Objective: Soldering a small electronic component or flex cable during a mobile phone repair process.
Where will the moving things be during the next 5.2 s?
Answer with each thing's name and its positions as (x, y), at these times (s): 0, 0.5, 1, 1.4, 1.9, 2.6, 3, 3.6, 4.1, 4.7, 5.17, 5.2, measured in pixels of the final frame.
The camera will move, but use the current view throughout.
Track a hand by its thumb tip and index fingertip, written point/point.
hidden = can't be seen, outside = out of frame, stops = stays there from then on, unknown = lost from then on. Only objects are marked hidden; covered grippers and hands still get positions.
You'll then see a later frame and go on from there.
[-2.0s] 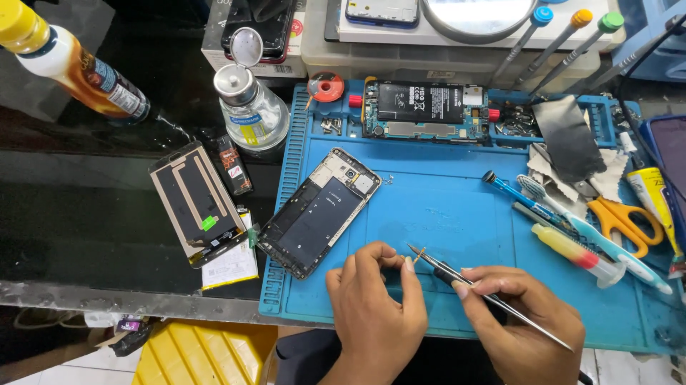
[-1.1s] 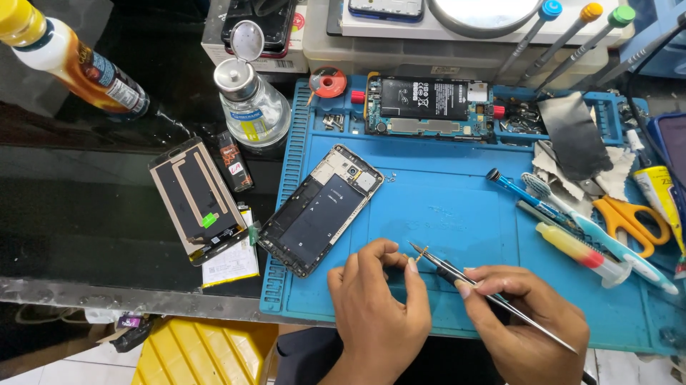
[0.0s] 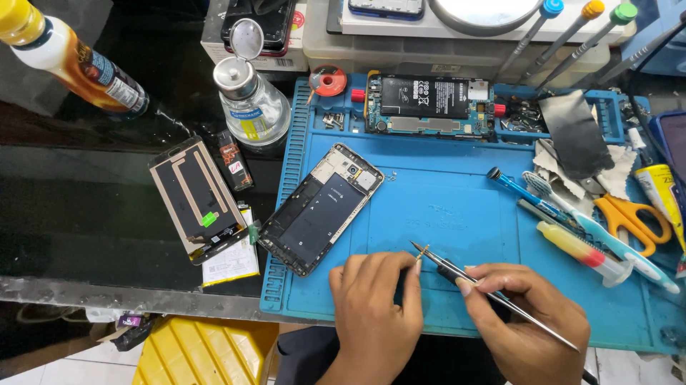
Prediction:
metal tweezers: (499, 299) (499, 300) (500, 299) (503, 299) (501, 299) (500, 299) (501, 299) (501, 299) (502, 297) (510, 296) (516, 293) (517, 292)
left hand: (415, 266)/(415, 265) (414, 267)/(420, 267) (413, 267)/(419, 266) (413, 266)/(419, 265) (415, 266)/(418, 265) (415, 266)/(418, 266) (415, 266)/(419, 267) (414, 266)/(406, 250) (415, 265)/(401, 251) stops
right hand: (463, 280)/(479, 290) (463, 282)/(479, 290) (464, 280)/(479, 290) (465, 282)/(482, 289) (463, 284)/(479, 291) (463, 280)/(480, 291) (464, 280)/(480, 289) (464, 282)/(480, 291) (463, 282)/(480, 289) (470, 281)/(487, 283) (476, 276)/(492, 279) (476, 276)/(492, 279)

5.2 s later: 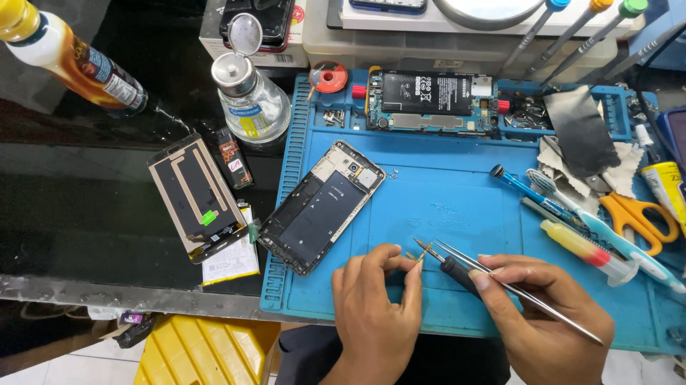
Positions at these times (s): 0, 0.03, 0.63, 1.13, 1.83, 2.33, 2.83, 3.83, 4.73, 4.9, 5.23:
metal tweezers: (519, 292) (520, 292) (524, 272) (508, 251) (508, 251) (515, 252) (510, 255) (504, 252) (506, 250) (502, 247) (510, 248)
left hand: (416, 265)/(400, 251) (416, 265)/(400, 251) (412, 268)/(394, 250) (414, 269)/(396, 252) (412, 268)/(394, 250) (410, 268)/(393, 250) (409, 270)/(392, 248) stops
right hand: (478, 275)/(495, 278) (479, 275)/(495, 278) (487, 250)/(504, 254) (478, 241)/(488, 236) (480, 240)/(491, 235) (485, 242)/(498, 236) (485, 245)/(495, 243) (482, 247)/(493, 241) (481, 244)/(492, 243) (479, 243)/(491, 239) (488, 240)/(500, 238)

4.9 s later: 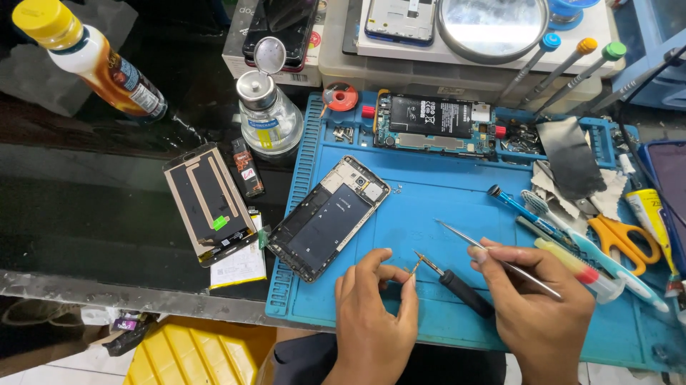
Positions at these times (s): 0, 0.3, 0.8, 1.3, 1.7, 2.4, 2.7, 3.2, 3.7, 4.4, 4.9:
metal tweezers: (499, 260) (508, 261) (508, 260) (505, 259) (500, 257) (511, 280) (512, 280) (508, 309) (492, 311) stops
right hand: (478, 255)/(490, 251) (487, 252)/(498, 251) (486, 251)/(495, 250) (486, 255)/(496, 251) (482, 251)/(492, 250) (482, 269)/(500, 279) (483, 270)/(503, 280) (481, 300)/(498, 310) (469, 306)/(487, 316) stops

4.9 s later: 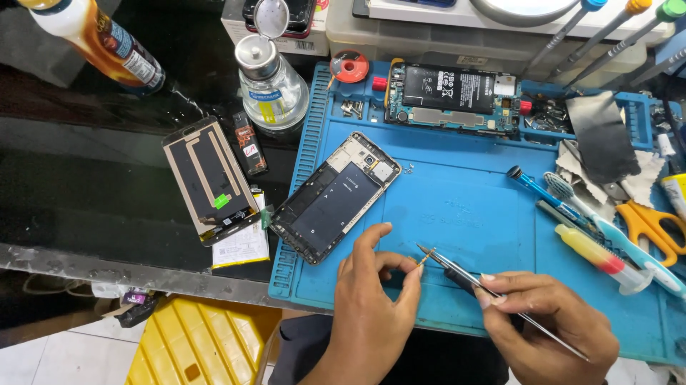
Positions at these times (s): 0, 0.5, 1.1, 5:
metal tweezers: (506, 304) (516, 301) (535, 298) hidden
right hand: (477, 297)/(498, 307) (484, 293)/(503, 302) (505, 287)/(524, 299) unknown

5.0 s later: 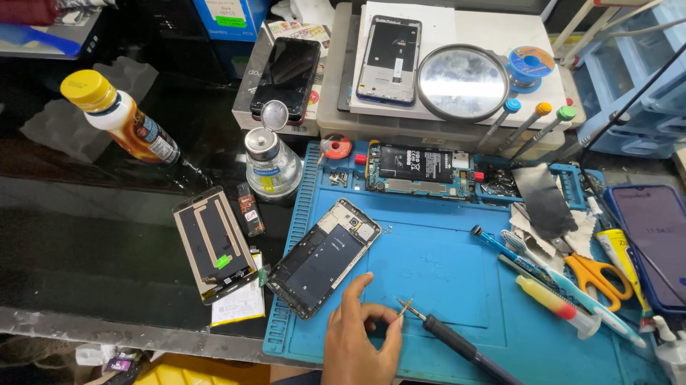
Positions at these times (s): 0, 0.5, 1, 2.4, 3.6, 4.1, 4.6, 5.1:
metal tweezers: hidden hidden hidden (507, 344) (503, 316) (500, 324) (484, 334) (480, 333)
black-handled soldering iron: (451, 337) (451, 337) (451, 337) (461, 308) (446, 293) stops
small gold flex cable: (405, 308) (408, 307) (404, 306) (407, 302) (416, 284) stops
left hand: (399, 321)/(373, 276) (399, 319)/(374, 274) (397, 319)/(373, 274) (402, 316)/(375, 273) (409, 295)/(409, 293) (408, 295)/(414, 290) (407, 296)/(412, 290) (407, 294)/(407, 290)

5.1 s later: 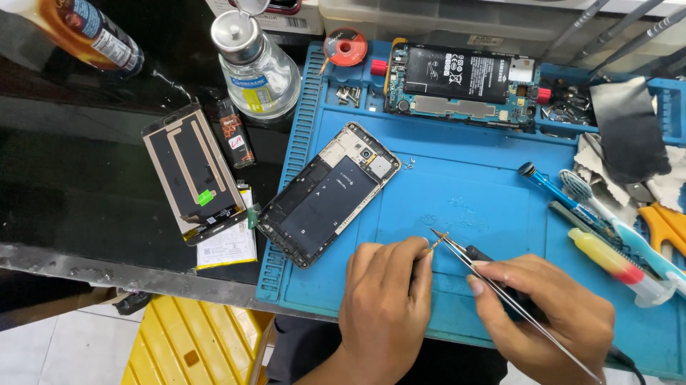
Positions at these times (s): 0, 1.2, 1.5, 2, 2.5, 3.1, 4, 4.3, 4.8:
left hand: (427, 251)/(428, 247) (425, 249)/(422, 237) (427, 249)/(421, 235) (427, 249)/(420, 235) (425, 248)/(420, 234) (428, 249)/(420, 233) (429, 250)/(419, 231) stops

